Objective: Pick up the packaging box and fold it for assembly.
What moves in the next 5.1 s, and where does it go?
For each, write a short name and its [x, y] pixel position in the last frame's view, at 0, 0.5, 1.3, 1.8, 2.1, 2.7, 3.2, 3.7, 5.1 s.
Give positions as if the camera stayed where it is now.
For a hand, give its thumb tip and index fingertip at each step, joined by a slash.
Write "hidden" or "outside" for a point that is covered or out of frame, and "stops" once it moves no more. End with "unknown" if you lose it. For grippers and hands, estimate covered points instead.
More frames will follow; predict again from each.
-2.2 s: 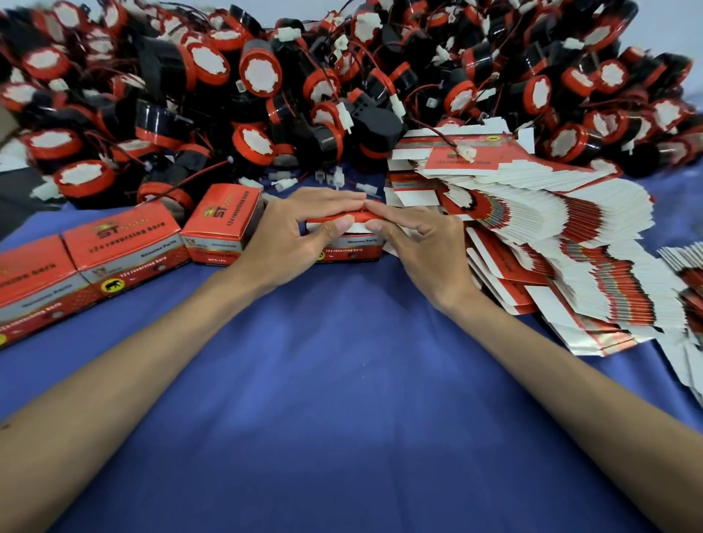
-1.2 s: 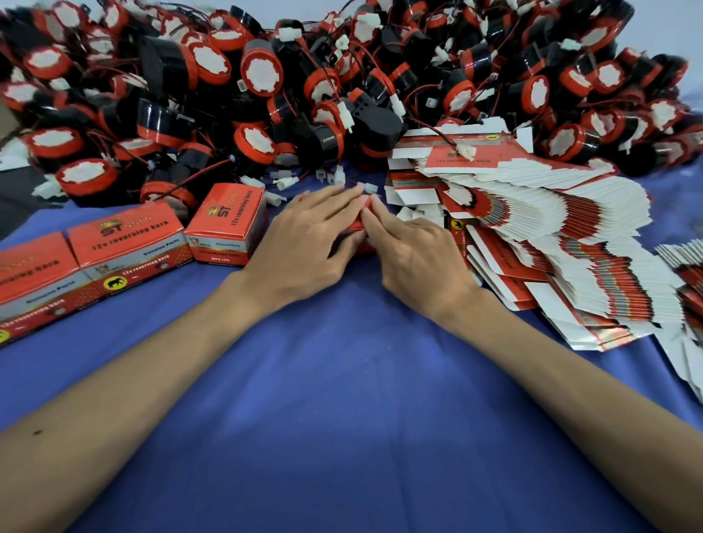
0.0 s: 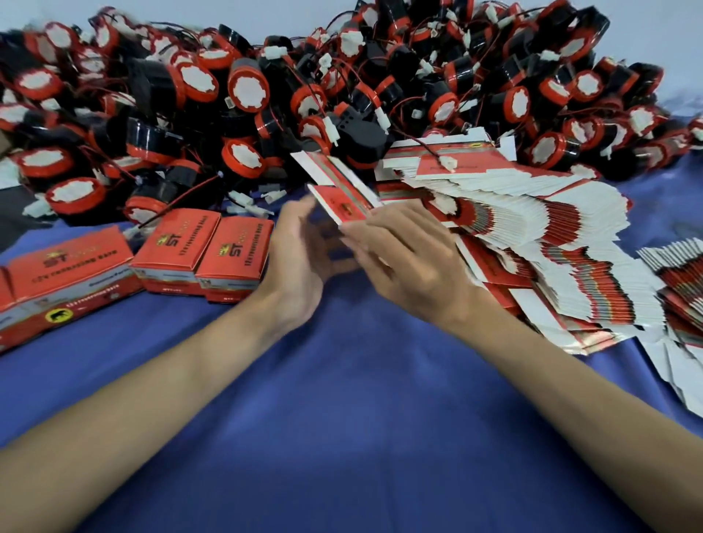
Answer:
red packaging box: [343, 196] [376, 200] [361, 217] [369, 219] [370, 211] [379, 197] [376, 198] [347, 192] [365, 210]
left hand: [312, 198]/[356, 204] [356, 226]/[375, 196] [368, 227]/[331, 178] [379, 238]/[334, 186] [347, 213]/[313, 184] [361, 248]/[325, 173] [352, 238]/[315, 167] [308, 219]/[297, 158] [357, 211]/[341, 187]
right hand: [358, 220]/[353, 224] [421, 166]/[376, 180] [384, 200]/[420, 157] [395, 216]/[428, 159] [365, 255]/[362, 210] [370, 239]/[367, 212] [368, 245]/[362, 241] [390, 247]/[389, 164] [357, 215]/[388, 165]

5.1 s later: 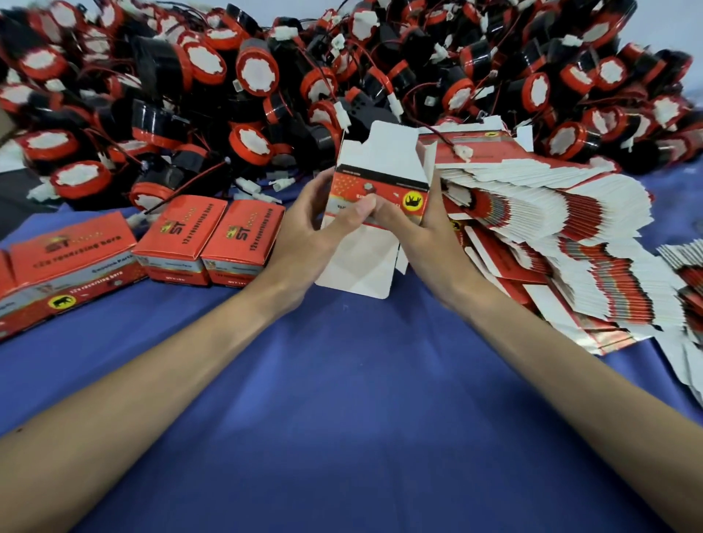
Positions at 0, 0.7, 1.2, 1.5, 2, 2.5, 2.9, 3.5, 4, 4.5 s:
red packaging box: [377, 201] [364, 226] [364, 233] [364, 233] [366, 240] [363, 244] [360, 246] [363, 240] [368, 222] [354, 231]
left hand: [368, 201]/[351, 177] [334, 191]/[336, 169] [345, 195]/[332, 170] [345, 191]/[340, 166] [340, 190]/[350, 216] [339, 195]/[361, 190] [332, 195]/[354, 223] [329, 188]/[349, 212] [356, 228]/[348, 175] [330, 189]/[339, 167]
right hand: [368, 206]/[401, 154] [376, 205]/[384, 190] [374, 208]/[379, 194] [377, 206]/[382, 188] [389, 198]/[374, 213] [384, 202]/[370, 195] [380, 200]/[362, 218] [369, 213]/[367, 221] [395, 194]/[390, 174] [363, 230]/[383, 155]

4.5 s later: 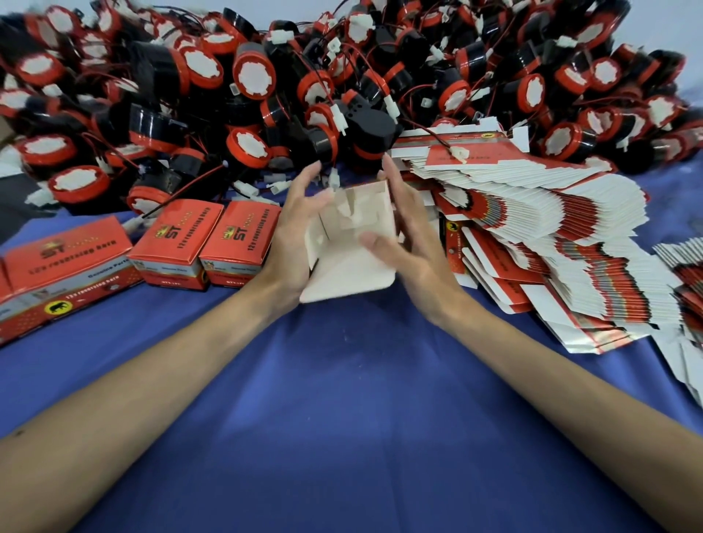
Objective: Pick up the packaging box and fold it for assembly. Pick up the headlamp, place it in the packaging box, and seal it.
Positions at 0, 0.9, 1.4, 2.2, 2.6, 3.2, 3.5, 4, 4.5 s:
red packaging box: [351, 233] [370, 234] [365, 223] [327, 207] [329, 200] [345, 184] stops
black and red headlamp: [316, 144] [316, 144] [316, 144] [374, 161] [436, 223] [384, 257] [381, 259] [381, 247] [371, 228]
left hand: [328, 191]/[336, 169] [351, 228]/[331, 213] [381, 249]/[349, 245] [361, 232]/[328, 229] [366, 251]/[351, 197] [395, 279]/[393, 200] [410, 279]/[390, 205] [396, 275]/[380, 195] [391, 240]/[352, 192]
right hand: [360, 231]/[379, 157] [399, 215]/[393, 176] [411, 181]/[358, 193] [344, 179]/[355, 155] [418, 251]/[427, 173] [389, 289]/[397, 196] [398, 282]/[392, 217] [361, 274]/[389, 214] [388, 251]/[406, 210]

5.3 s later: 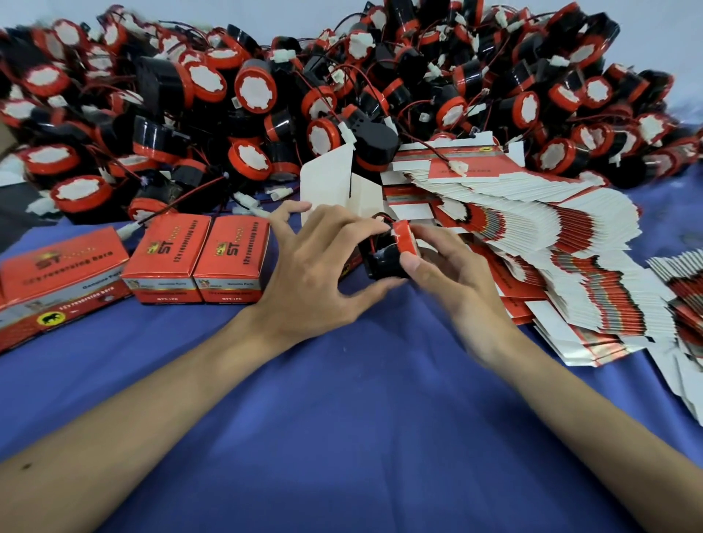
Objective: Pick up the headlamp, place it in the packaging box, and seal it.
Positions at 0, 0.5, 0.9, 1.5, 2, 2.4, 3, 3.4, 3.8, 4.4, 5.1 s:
red packaging box: [346, 200] [341, 216] [354, 237] [365, 238] [358, 225] [365, 223] [363, 224] [363, 223] [361, 223] [353, 228] [353, 242]
black and red headlamp: [389, 249] [366, 184] [348, 198] [366, 196] [360, 225] [366, 229] [365, 228] [364, 228] [365, 228] hidden hidden
left hand: [402, 264]/[380, 216] [341, 226]/[324, 200] [335, 232]/[325, 204] [382, 247]/[332, 213] [377, 253]/[341, 192] [378, 249]/[339, 191] [381, 249]/[338, 190] [377, 250]/[339, 196] [373, 251]/[338, 195] [350, 219]/[369, 209] [360, 233]/[362, 204]
right hand: [401, 254]/[392, 226] [377, 186]/[378, 142] [363, 208]/[363, 159] [364, 196]/[378, 160] [347, 222]/[374, 227] [411, 194]/[399, 194] [400, 198]/[394, 205] [405, 210]/[389, 210] [377, 220]/[398, 234] [387, 231]/[388, 190] [377, 226]/[375, 198]

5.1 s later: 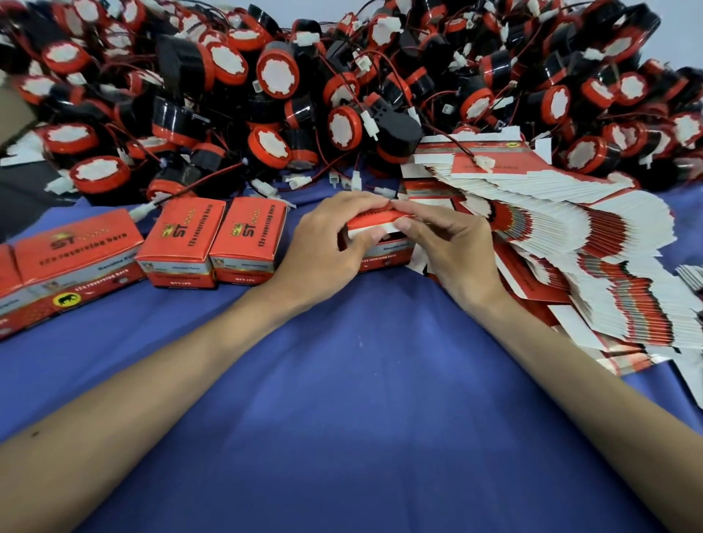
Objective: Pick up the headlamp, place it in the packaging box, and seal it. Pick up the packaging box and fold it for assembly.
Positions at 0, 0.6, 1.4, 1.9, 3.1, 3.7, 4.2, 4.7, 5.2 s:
red packaging box: [248, 240] [248, 240] [248, 240] [240, 243] [191, 240] stops
red packaging box: [376, 236] [380, 234] [383, 235] [272, 256] [258, 238] stops
red packaging box: [492, 159] [492, 159] [492, 159] [479, 177] [396, 197] [400, 200] [417, 193] [411, 241] [393, 218]
red packaging box: [181, 242] [181, 242] [181, 242] [175, 244] [119, 245] stops
left hand: [380, 227]/[383, 198] [385, 238]/[388, 204] [387, 245]/[393, 214] [332, 238]/[330, 220] [339, 193]/[343, 190] [329, 191]/[343, 191] [393, 203]/[336, 148] [401, 253]/[404, 176] [392, 202]/[349, 169]
right hand: [398, 221]/[397, 192] [400, 230]/[404, 199] [403, 245]/[397, 229] [477, 199]/[502, 184] [450, 191]/[416, 183] [445, 207]/[414, 184] [428, 221]/[414, 183] [438, 238]/[394, 176] [451, 175]/[420, 140]

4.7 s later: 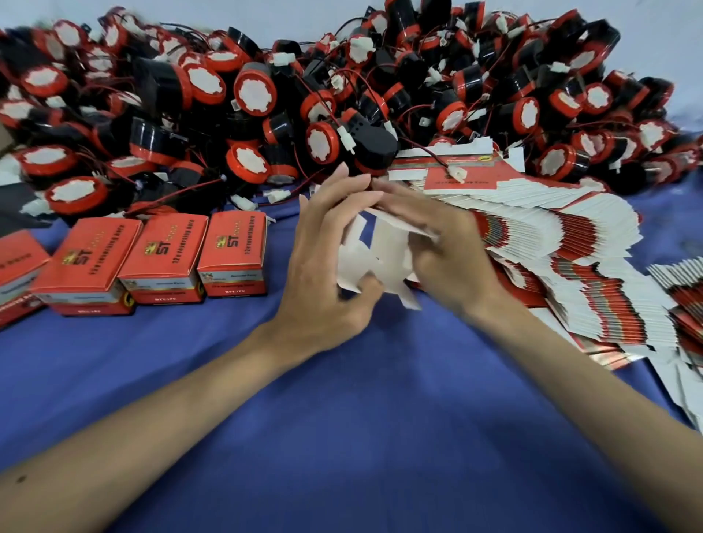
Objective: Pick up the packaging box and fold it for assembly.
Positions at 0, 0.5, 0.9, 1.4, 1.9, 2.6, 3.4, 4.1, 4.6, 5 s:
red packaging box: [379, 251] [360, 229] [367, 248] [368, 250] [383, 260] [381, 278] [370, 280] [374, 273] [371, 272] [366, 275]
left hand: [376, 262]/[375, 188] [361, 213]/[323, 182] [341, 207]/[317, 170] [342, 207]/[310, 163] [359, 224]/[329, 175] [331, 239]/[341, 216] [323, 220]/[327, 249] [359, 226]/[339, 190] [363, 223]/[340, 193] [360, 224]/[350, 201]
right hand: [414, 247]/[367, 188] [418, 185]/[389, 152] [379, 213]/[390, 162] [384, 214]/[383, 172] [389, 218]/[383, 179] [398, 229]/[404, 200] [380, 225]/[371, 216] [389, 225]/[396, 239] [384, 226]/[385, 196] [377, 231]/[393, 194]

